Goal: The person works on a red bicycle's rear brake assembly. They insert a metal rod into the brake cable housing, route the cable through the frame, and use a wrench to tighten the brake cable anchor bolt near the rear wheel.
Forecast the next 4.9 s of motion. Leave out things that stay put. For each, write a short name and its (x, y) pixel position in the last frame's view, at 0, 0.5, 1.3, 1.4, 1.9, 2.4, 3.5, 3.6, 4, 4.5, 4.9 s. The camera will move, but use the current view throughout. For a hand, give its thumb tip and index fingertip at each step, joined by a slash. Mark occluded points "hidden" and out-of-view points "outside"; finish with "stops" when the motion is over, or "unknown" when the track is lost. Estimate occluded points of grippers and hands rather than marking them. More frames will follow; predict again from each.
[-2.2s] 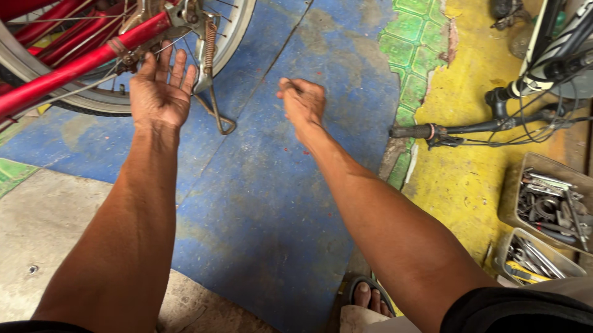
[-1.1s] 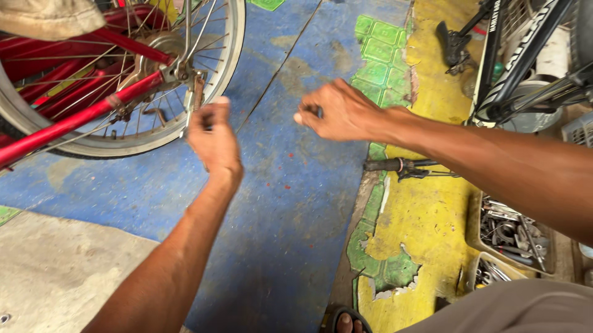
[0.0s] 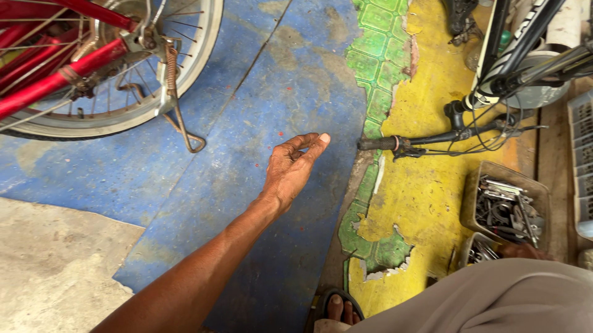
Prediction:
small silver wrench: hidden (362, 100) (140, 82) (144, 84) (126, 94) (124, 98) (127, 100) (130, 113) (134, 98) (132, 93) (136, 98)
left hand: (325, 139)/(319, 137) (242, 108)/(246, 115) (99, 87)/(105, 86) (112, 90)/(116, 89) (86, 100)/(84, 94) (90, 86)/(86, 82) (87, 77)/(66, 53) (82, 77)/(65, 56) (89, 101)/(85, 105) (90, 95)/(93, 88) (95, 88)/(99, 83)
right hand: (473, 218)/(478, 222) (371, 110)/(373, 110) (131, 76)/(135, 82) (133, 74)/(131, 82) (110, 78)/(108, 83) (120, 87)/(116, 90) (121, 86)/(111, 91) (117, 83)/(111, 84) (116, 68)/(119, 66) (116, 68)/(120, 76) (113, 73)/(115, 73)

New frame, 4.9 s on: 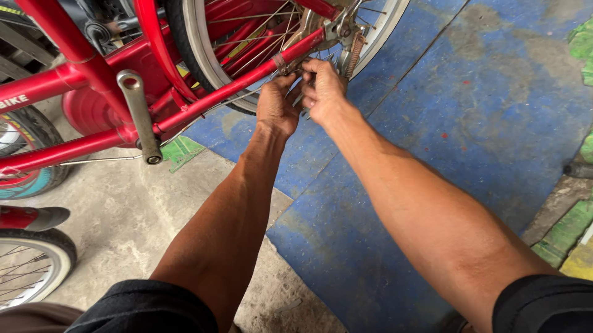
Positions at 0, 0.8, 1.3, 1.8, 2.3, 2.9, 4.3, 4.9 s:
small silver wrench: (317, 88) (320, 86) (324, 66) (319, 61) (324, 68) (300, 96) (324, 86) (296, 98)
right hand: (305, 64)/(307, 64) (303, 67)/(302, 77) (299, 68)/(302, 82) (301, 68)/(305, 67) (300, 74)/(312, 66) (299, 75)/(290, 84) (320, 78)/(312, 83) (299, 78)/(291, 84)

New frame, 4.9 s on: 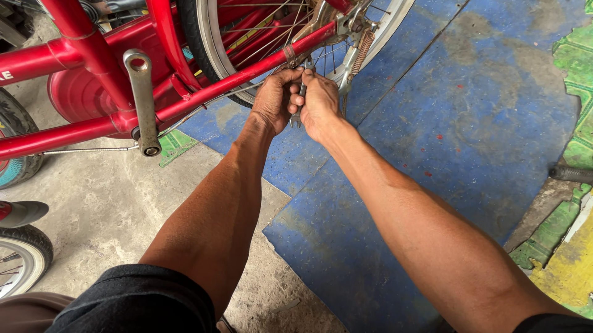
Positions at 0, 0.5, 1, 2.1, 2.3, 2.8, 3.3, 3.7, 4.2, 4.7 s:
small silver wrench: (302, 93) (299, 91) (309, 91) (293, 90) (289, 89) (292, 82) (319, 78) (322, 89) (318, 84) (328, 95)
left hand: (299, 68)/(300, 77) (299, 68)/(298, 78) (299, 69)/(304, 73) (291, 70)/(298, 74) (287, 70)/(295, 72) (281, 69)/(296, 71) (277, 65)/(303, 61) (266, 57)/(301, 56) (278, 67)/(302, 71) (292, 60)/(284, 44)
right hand: (306, 72)/(298, 78) (306, 70)/(302, 76) (309, 72)/(305, 73) (307, 69)/(300, 72) (306, 67)/(299, 71) (311, 63)/(304, 62) (319, 66)/(320, 68) (313, 65)/(315, 67) (315, 56)/(315, 58) (324, 64)/(313, 61)

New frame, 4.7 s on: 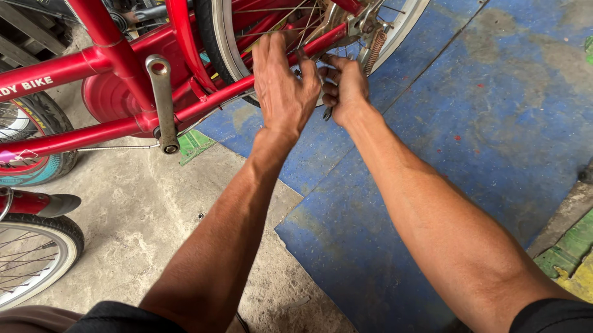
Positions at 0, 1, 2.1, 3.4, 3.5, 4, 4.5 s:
small silver wrench: (335, 94) (352, 171) stops
left hand: (302, 61)/(293, 46) (306, 62)/(302, 36) (312, 67)/(310, 20) (288, 106)/(289, 79) (286, 105)/(286, 79) (286, 99)/(279, 75) (284, 91)/(293, 71)
right hand: (336, 65)/(325, 62) (327, 64)/(324, 58) (330, 77)/(334, 67) (317, 70)/(314, 66) stops

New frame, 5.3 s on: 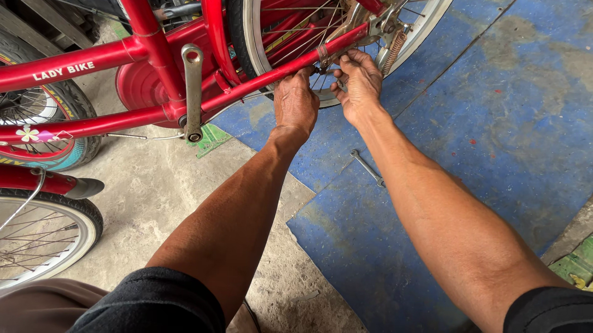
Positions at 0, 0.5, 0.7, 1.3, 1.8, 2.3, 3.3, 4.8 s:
brake cable with grey housing: (232, 105) (234, 104) (235, 104) (235, 104) (235, 103) (235, 102) (234, 104) (207, 119)
left hand: (305, 90)/(312, 68) (310, 82)/(313, 68) (317, 55)/(319, 47) (331, 75)/(325, 59) (337, 66)/(316, 47) (337, 64)/(318, 44) (339, 69)/(316, 44) (332, 74)/(328, 64)
right hand: (343, 57)/(346, 53) (345, 57)/(347, 53) (344, 58)/(347, 53) (344, 57)/(346, 54) (344, 61)/(346, 54) (345, 59)/(345, 54) (338, 68)/(344, 62) (331, 65)/(334, 61)

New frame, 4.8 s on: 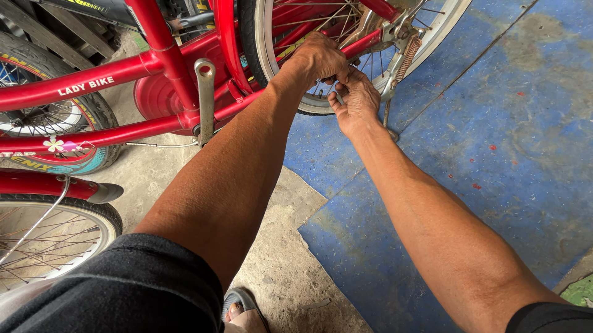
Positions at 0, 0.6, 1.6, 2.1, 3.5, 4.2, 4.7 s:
brake cable with grey housing: (220, 130) (178, 144) (179, 145) (238, 119) (241, 118) stops
left hand: (344, 81)/(340, 71) (347, 80)/(344, 69) (347, 80)/(339, 72) (335, 77)/(321, 61) (349, 72)/(332, 56) (357, 68)/(331, 56) (366, 73)/(362, 53)
right hand: (343, 73)/(346, 68) (342, 74)/(340, 66) (345, 73)/(345, 65) (344, 70)/(346, 64) (359, 63)/(357, 58) stops

